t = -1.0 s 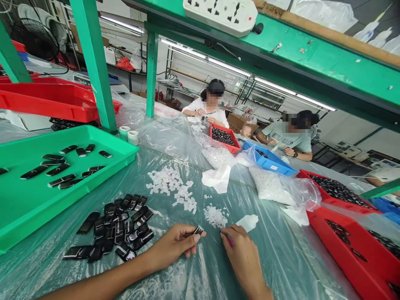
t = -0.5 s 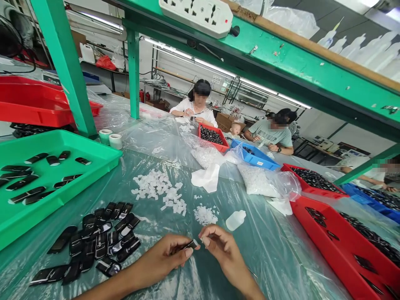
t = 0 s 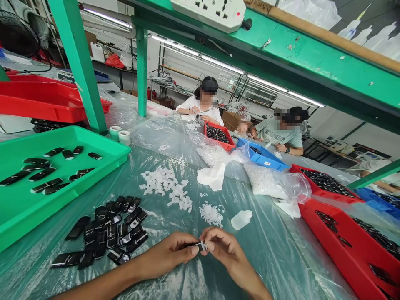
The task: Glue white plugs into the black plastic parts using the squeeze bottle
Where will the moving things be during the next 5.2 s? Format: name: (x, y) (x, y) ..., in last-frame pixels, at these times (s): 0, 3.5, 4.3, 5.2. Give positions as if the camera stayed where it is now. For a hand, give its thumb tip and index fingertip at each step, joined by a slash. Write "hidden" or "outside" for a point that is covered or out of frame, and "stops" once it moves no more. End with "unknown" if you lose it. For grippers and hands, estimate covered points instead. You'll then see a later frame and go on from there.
black plastic part: (196, 245) hidden (91, 164) (91, 164)
black plastic part: hidden hidden (136, 205) (184, 211)
left hand: (202, 247)/(202, 267) (88, 158)/(87, 143) (136, 213)/(141, 205) (186, 208)/(191, 196)
right hand: (209, 241)/(207, 246) (210, 237)/(206, 244) (208, 239)/(203, 249) (252, 221)/(249, 218)

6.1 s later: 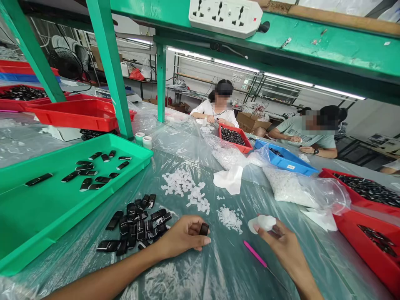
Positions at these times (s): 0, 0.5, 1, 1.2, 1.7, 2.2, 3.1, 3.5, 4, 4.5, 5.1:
translucent squeeze bottle: (262, 223) (247, 237) (235, 238) (233, 241) (234, 243) (235, 245) stops
black plastic part: (204, 229) (206, 235) (206, 235) (205, 232) (204, 233) (204, 234) (205, 235) stops
left hand: (212, 242)/(209, 236) (212, 243)/(214, 237) (212, 246)/(211, 236) (211, 242)/(210, 233) (208, 241)/(209, 234) (208, 241)/(209, 236) (210, 246)/(213, 234) (208, 244)/(208, 240) (211, 241)/(217, 234) (211, 243)/(218, 234) (210, 246)/(217, 239)
right hand: (257, 226)/(258, 219) (258, 230)/(239, 217) (240, 230)/(229, 229) (235, 235)/(228, 234) (228, 244)/(230, 235) (227, 246)/(231, 237) (228, 246)/(231, 239) (226, 248)/(230, 240) (228, 244)/(231, 240) stops

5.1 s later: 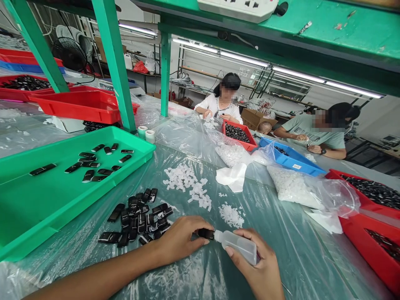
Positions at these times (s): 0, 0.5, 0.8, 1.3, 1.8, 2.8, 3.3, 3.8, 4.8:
right hand: (229, 244)/(234, 238) (230, 244)/(235, 238) (230, 245)/(234, 238) (230, 243)/(234, 238) (229, 245)/(232, 238) (237, 241)/(236, 235) (231, 244)/(234, 238) stops

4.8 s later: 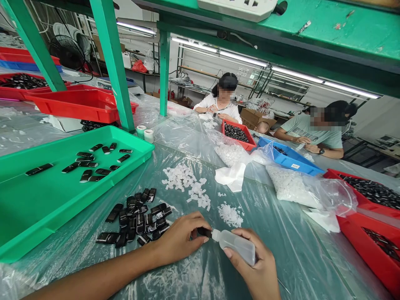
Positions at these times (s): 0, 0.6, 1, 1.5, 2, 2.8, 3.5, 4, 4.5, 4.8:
translucent squeeze bottle: (236, 246) (237, 247) (236, 249) (239, 248) (238, 249) (243, 244) (239, 248) (239, 248) (244, 238) (247, 237)
left hand: (208, 238)/(213, 235) (208, 239)/(216, 234) (211, 241)/(216, 236) (211, 241)/(216, 234) (212, 243)/(217, 238) (215, 239)/(216, 232) (212, 243)/(217, 236) (212, 241)/(219, 235) (215, 243)/(219, 236) (215, 243)/(215, 237)
right hand: (228, 245)/(232, 237) (229, 244)/(232, 239) (227, 248)/(232, 240) (231, 245)/(235, 239) (228, 248)/(233, 240) (238, 242)/(238, 235) (231, 245)/(236, 239) (230, 247)/(234, 240) (249, 236)/(239, 228) (253, 232)/(241, 226)

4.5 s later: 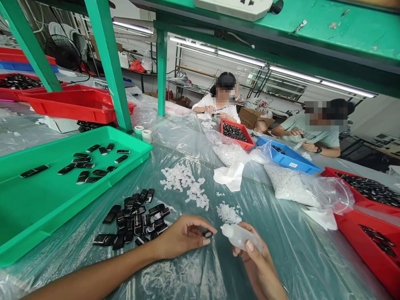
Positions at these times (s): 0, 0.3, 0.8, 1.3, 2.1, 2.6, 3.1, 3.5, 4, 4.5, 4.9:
translucent squeeze bottle: (242, 238) (245, 237) (241, 241) (238, 245) (242, 236) (267, 219) (264, 218) (264, 221) stops
black plastic part: (207, 234) (205, 235) (206, 230) (204, 232) (205, 231) (205, 235) (205, 237) (205, 238) (207, 245) (205, 244) (205, 238)
left hand: (213, 243)/(217, 236) (213, 243)/(213, 237) (213, 235)/(220, 230) (212, 236)/(219, 229) (213, 237)/(218, 234) (211, 241)/(218, 236) (211, 248)/(216, 240) (210, 245)/(216, 244) (211, 253)/(214, 256) (212, 257)/(216, 246) (215, 250)/(218, 243)
right hand: (246, 236)/(237, 227) (250, 231)/(239, 226) (239, 236)/(237, 233) (230, 242)/(234, 236) (246, 237)/(239, 225) (270, 219)/(265, 210) (261, 215)/(268, 211) (271, 219)/(291, 212) (220, 219)/(212, 215) (210, 212)/(209, 210) (224, 229)/(222, 220)

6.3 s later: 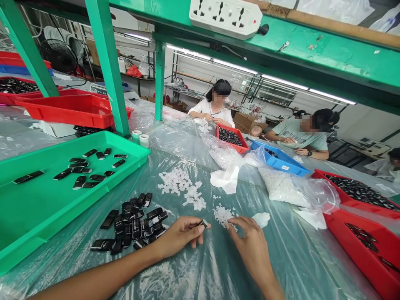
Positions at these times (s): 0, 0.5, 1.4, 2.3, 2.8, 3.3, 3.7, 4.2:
black plastic part: (202, 224) (203, 229) (204, 236) (201, 236) (203, 238) (205, 241) (206, 240) (208, 239)
left hand: (208, 226)/(212, 233) (209, 232)/(211, 243) (211, 241)/(218, 245) (210, 242)/(215, 251) (213, 242)/(215, 252) (210, 230)/(211, 254) (210, 238)/(214, 249) (213, 252)/(219, 249)
right hand: (229, 224)/(226, 223) (229, 226)/(226, 231) (218, 238)/(218, 240) (214, 236)/(214, 242) (215, 236)/(214, 239) (215, 232)/(214, 233) (215, 232)/(214, 235) (217, 233)/(213, 232)

